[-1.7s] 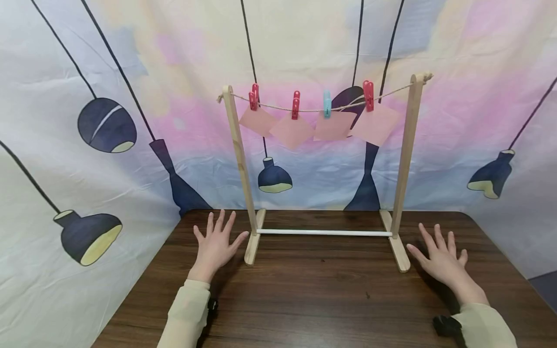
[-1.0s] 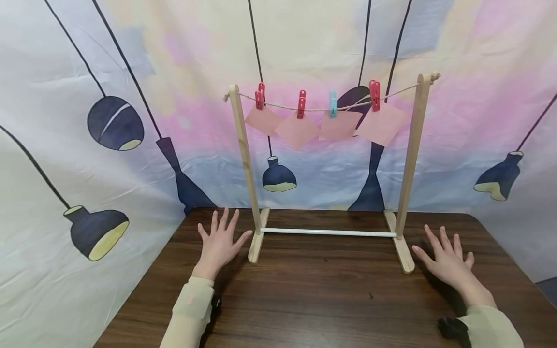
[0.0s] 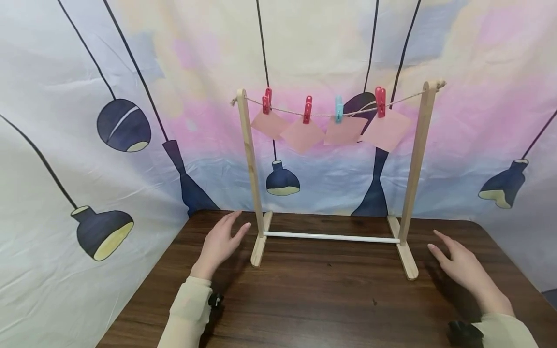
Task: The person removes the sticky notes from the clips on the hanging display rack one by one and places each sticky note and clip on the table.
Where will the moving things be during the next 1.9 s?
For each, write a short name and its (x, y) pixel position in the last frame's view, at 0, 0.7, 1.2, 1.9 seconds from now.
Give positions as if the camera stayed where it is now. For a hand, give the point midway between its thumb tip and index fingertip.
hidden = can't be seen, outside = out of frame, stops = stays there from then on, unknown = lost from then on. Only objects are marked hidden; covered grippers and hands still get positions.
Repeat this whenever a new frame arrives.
left hand: (238, 218) (251, 192) (292, 184) (345, 162)
right hand: (427, 238) (447, 188) (435, 143) (404, 83)

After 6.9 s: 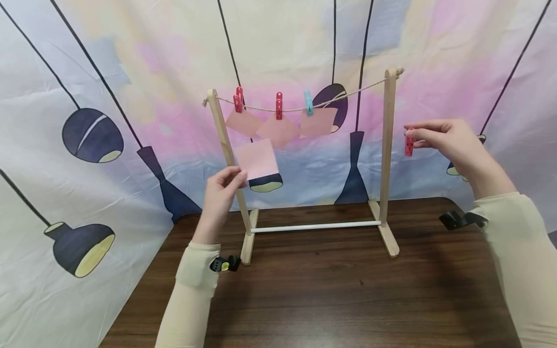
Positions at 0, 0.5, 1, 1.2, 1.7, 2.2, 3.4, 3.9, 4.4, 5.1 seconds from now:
pink sticky note: hidden (214, 186) (209, 206) (209, 212) (218, 230) (222, 244) (224, 248) stops
red clip: hidden (420, 179) (419, 203) (419, 210) (414, 223) (412, 233) (404, 237) stops

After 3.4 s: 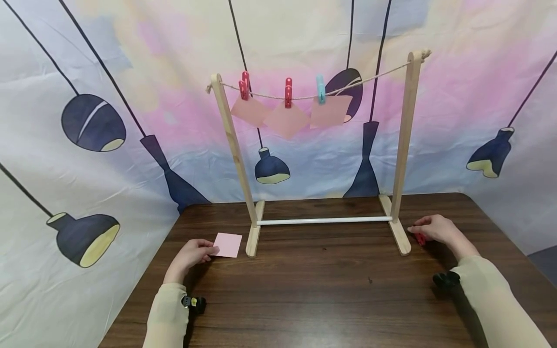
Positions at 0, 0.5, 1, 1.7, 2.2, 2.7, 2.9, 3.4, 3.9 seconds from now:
left hand: (209, 250) (208, 250) (207, 250) (222, 223) (236, 196) (263, 174) (273, 166) (289, 151) (295, 139)
right hand: (409, 227) (408, 227) (409, 227) (421, 196) (425, 158) (412, 124) (400, 113) (363, 92) (340, 81)

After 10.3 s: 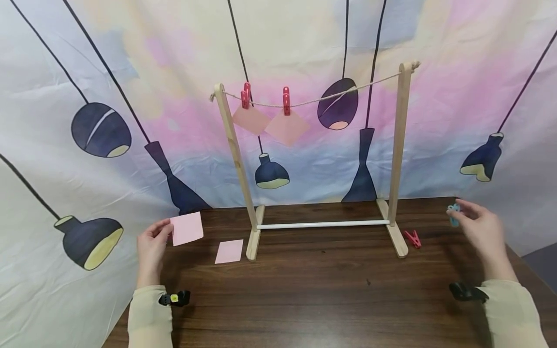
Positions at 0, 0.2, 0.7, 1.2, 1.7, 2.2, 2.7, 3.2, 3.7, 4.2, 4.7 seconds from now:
pink sticky note: (187, 229) (192, 232) (195, 247) (196, 251) (194, 249) (191, 250) (185, 258) stops
light blue clip: (453, 216) (450, 220) (436, 234) (429, 238) stops
left hand: (163, 223) (165, 229) (166, 244) (168, 253) (170, 250) (170, 249) (171, 244) (187, 230) (209, 214) (224, 198) (238, 183)
right hand: (448, 204) (444, 210) (432, 226) (425, 232) (422, 233) (422, 233) (426, 229) (420, 222) (404, 217) (387, 202) (368, 165)

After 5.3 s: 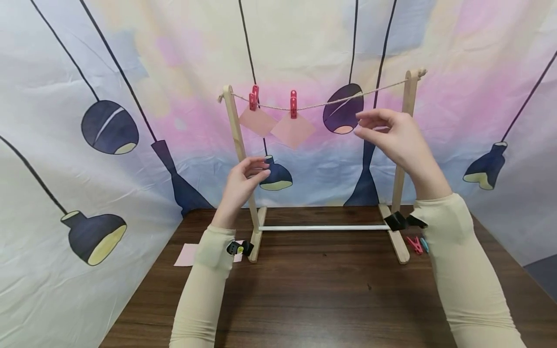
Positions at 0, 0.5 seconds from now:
left hand: (261, 164) (275, 154)
right hand: (349, 123) (321, 103)

